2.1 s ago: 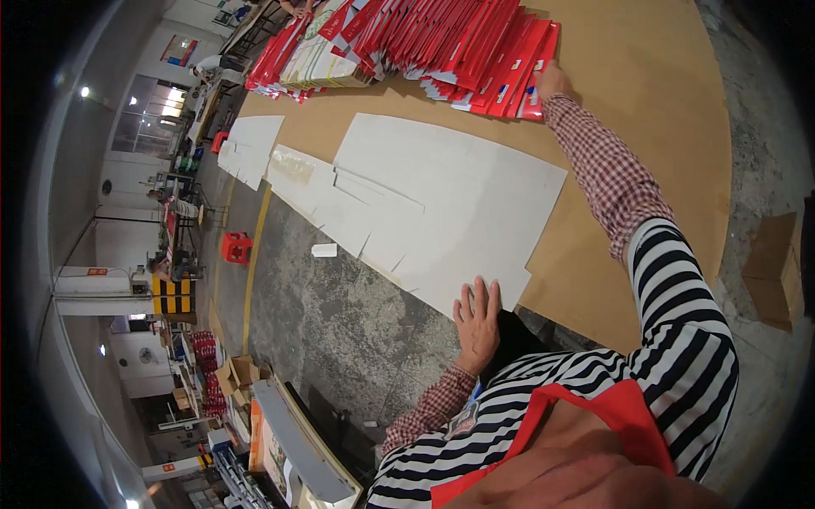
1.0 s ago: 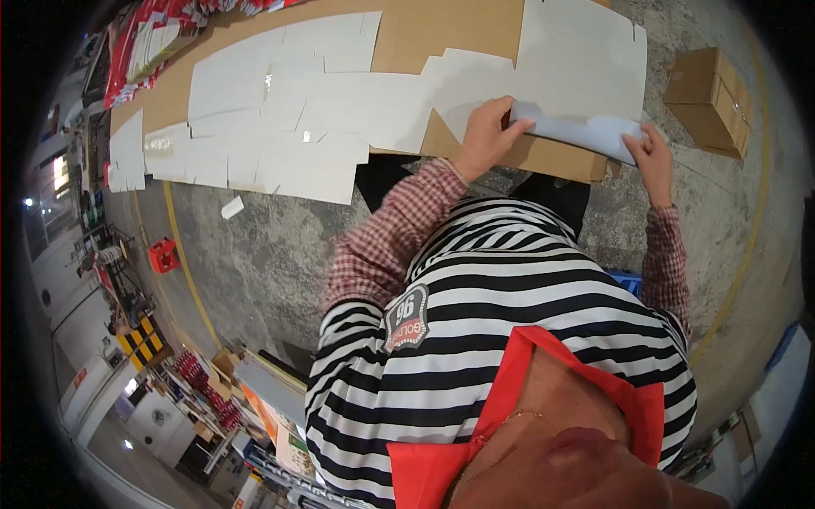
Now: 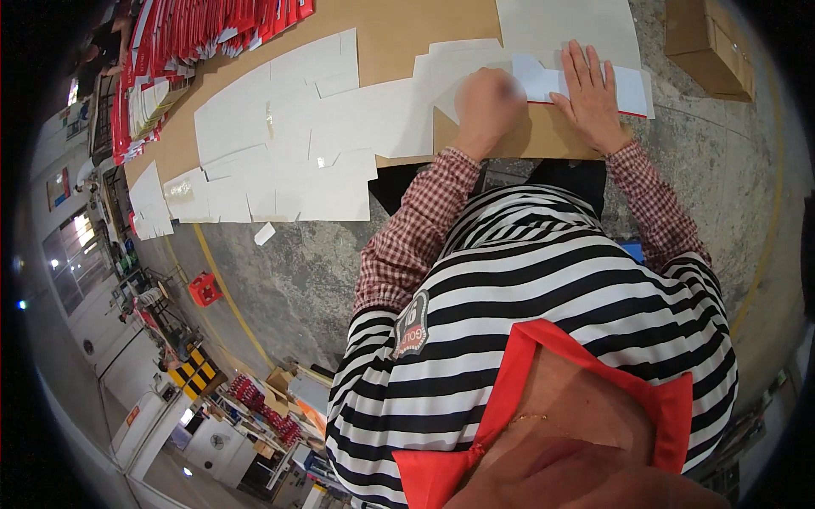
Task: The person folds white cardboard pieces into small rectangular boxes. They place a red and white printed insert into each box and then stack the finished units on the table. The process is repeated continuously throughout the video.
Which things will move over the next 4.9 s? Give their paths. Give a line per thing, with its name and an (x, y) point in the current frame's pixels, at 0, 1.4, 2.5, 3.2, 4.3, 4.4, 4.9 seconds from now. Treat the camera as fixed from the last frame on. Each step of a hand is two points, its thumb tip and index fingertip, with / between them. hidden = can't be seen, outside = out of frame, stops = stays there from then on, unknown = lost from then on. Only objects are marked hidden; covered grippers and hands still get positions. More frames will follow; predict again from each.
red and white cardboard box blank: (484, 74) (500, 90) (506, 74) (535, 100) (565, 86) (564, 79) (550, 3)
left hand: (521, 103)/(510, 88) (544, 173)/(543, 112) (425, 119)/(411, 111) (415, 164)/(409, 161) (523, 128)/(508, 80) (520, 118)/(511, 75) (529, 86)/(504, 46)
right hand: (554, 91)/(566, 51) (586, 132)/(600, 92) (541, 124)/(537, 95) (514, 179)/(491, 143) (545, 137)/(536, 99) (547, 130)/(536, 96) (545, 77)/(563, 49)

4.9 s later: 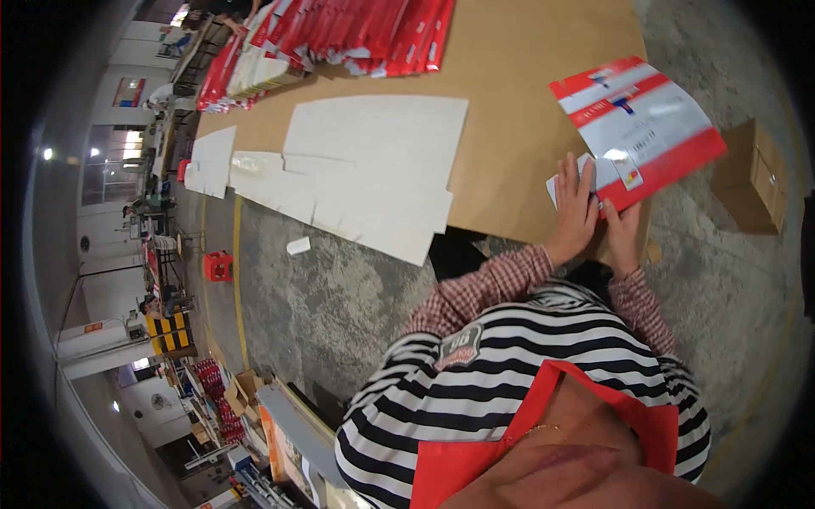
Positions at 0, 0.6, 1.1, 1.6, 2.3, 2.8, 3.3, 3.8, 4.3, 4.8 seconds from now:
red and white cardboard box blank: (630, 134) (504, 42) (448, 22) stops
red and white cardboard box blank: (363, 172) (363, 172) (364, 168) (503, 192) (563, 193) (562, 199) (575, 218) (582, 181) (592, 185) (601, 205)
left hand: (595, 201)/(586, 162) (450, 259)/(414, 227) (425, 247)/(419, 220) (580, 301)/(595, 268) (582, 238)/(598, 211) (580, 252)/(589, 215) (595, 303)/(620, 242) (540, 195)/(531, 181) (490, 252)/(514, 226) (492, 229)/(476, 220)
right hand: (610, 196)/(629, 175) (571, 31)/(560, 17) (467, 21)/(468, 15) (622, 248)/(610, 229) (607, 232)/(614, 197) (607, 247)/(609, 210) (632, 219)/(649, 180) (596, 232)/(603, 191) (550, 243)/(540, 211) (562, 265)/(551, 233)

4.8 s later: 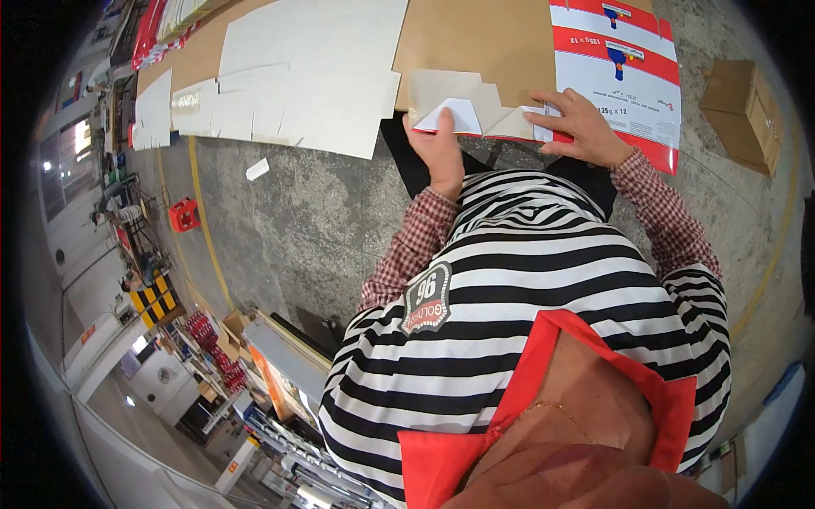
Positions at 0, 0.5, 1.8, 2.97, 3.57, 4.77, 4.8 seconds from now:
red and white cardboard box blank: (586, 92) (613, 85) outside hidden hidden hidden hidden
red and white cardboard box blank: (306, 83) (306, 83) (306, 83) (494, 86) (540, 88) (566, 84) (573, 88)
left hand: (458, 110)/(438, 101) (555, 147)/(544, 64) (452, 76)/(416, 42) (534, 165)/(558, 119) (553, 145)/(571, 110) (506, 120)/(504, 95) (505, 120)/(501, 100)
right hand: (544, 150)/(530, 114) (585, 138)/(586, 89) (638, 1)/outside (643, 164)/(632, 141) (593, 131)/(598, 91) (608, 103)/(613, 53) (615, 99)/(633, 51)

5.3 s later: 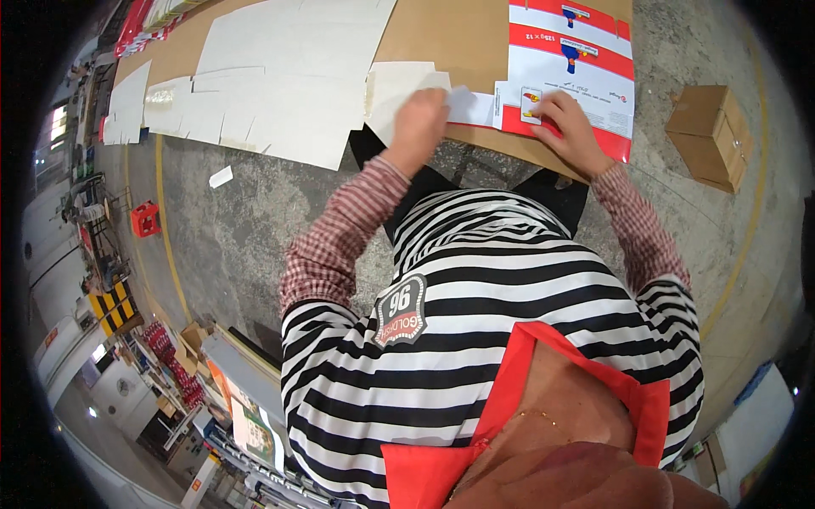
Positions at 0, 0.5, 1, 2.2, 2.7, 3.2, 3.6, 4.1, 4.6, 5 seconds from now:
red and white cardboard box blank: (535, 87) (547, 112) (549, 114) (586, 93) outside outside outside outside outside outside
left hand: (448, 120)/(442, 102) (424, 162)/(399, 129) (409, 130)/(391, 127) (508, 120)/(521, 89) (457, 89)/(433, 44) (345, 179)/(320, 148) (362, 12)/(361, 16) outside outside (356, 160)/(336, 129)
right hand: (531, 132)/(528, 104) (507, 176)/(494, 133) (508, 177)/(494, 135) (609, 145)/(628, 121) (607, 51)/(601, 29) outside outside outside outside (492, 12)/outside

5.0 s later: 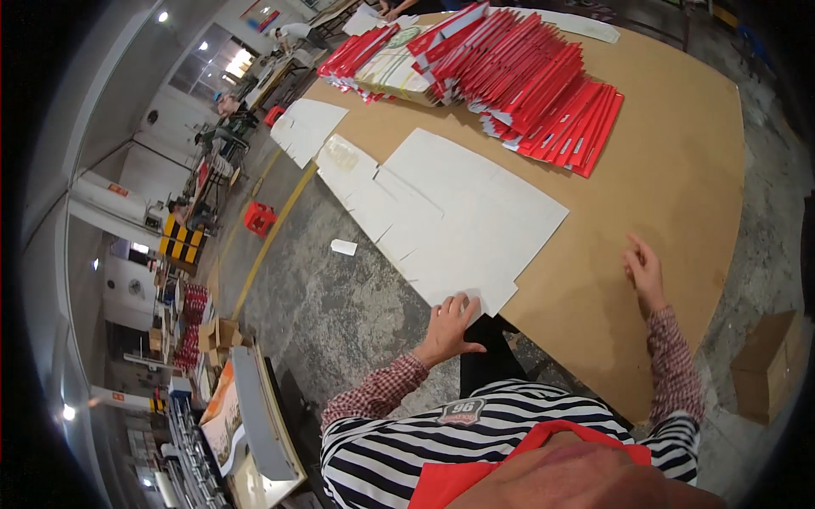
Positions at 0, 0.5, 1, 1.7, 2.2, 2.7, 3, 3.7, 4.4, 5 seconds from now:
red and white cardboard box blank: (446, 216) (449, 223) (592, 328) (625, 337) (641, 328) (636, 348) (629, 354) (624, 336) (650, 365) (662, 359)
left hand: (477, 331)/(476, 301) (462, 307)/(469, 294) (573, 394)/(615, 372) (578, 391)/(614, 363) (584, 386)/(614, 361) (585, 427)/(630, 382) (567, 337)/(567, 332) (525, 352)/(555, 333) (589, 389)/(613, 343) (607, 365)/(625, 319)
right hand: (629, 253)/(629, 235) (624, 315)/(624, 292) (664, 407)/(666, 389) (621, 385)/(634, 357) (611, 385)/(624, 357) (649, 370)/(686, 357) (638, 382)/(668, 347) (574, 364)/(579, 333) (589, 394)/(599, 359) (610, 382)/(629, 353)

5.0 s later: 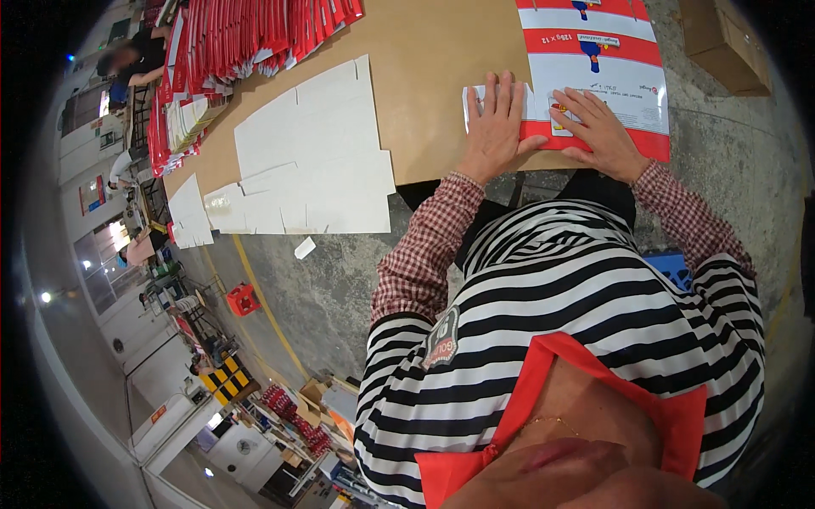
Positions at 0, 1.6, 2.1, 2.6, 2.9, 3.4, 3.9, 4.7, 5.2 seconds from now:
red and white cardboard box blank: (586, 87) outside outside outside outside outside hidden hidden hidden
red and white cardboard box blank: (308, 159) (284, 154) (467, 127) (483, 115) (488, 115) (495, 123) (520, 113) (513, 93) (516, 97)
left hand: (546, 137)/(518, 84) (377, 226)/(366, 212) (552, 163)/(549, 143) (548, 112)/(527, 86) (569, 142)/(563, 109) (513, 140)/(490, 118) (581, 179)/(573, 110) (482, 131)/(472, 119) (449, 199)/(454, 168)
right hand: (565, 149)/(553, 109) outside (655, 130)/(648, 117) (617, 89)/(622, 49) (579, 137)/(566, 88) (582, 157)/(568, 119) (675, 130)/(689, 109) (564, 125)/(548, 86) (504, 165)/(481, 137)

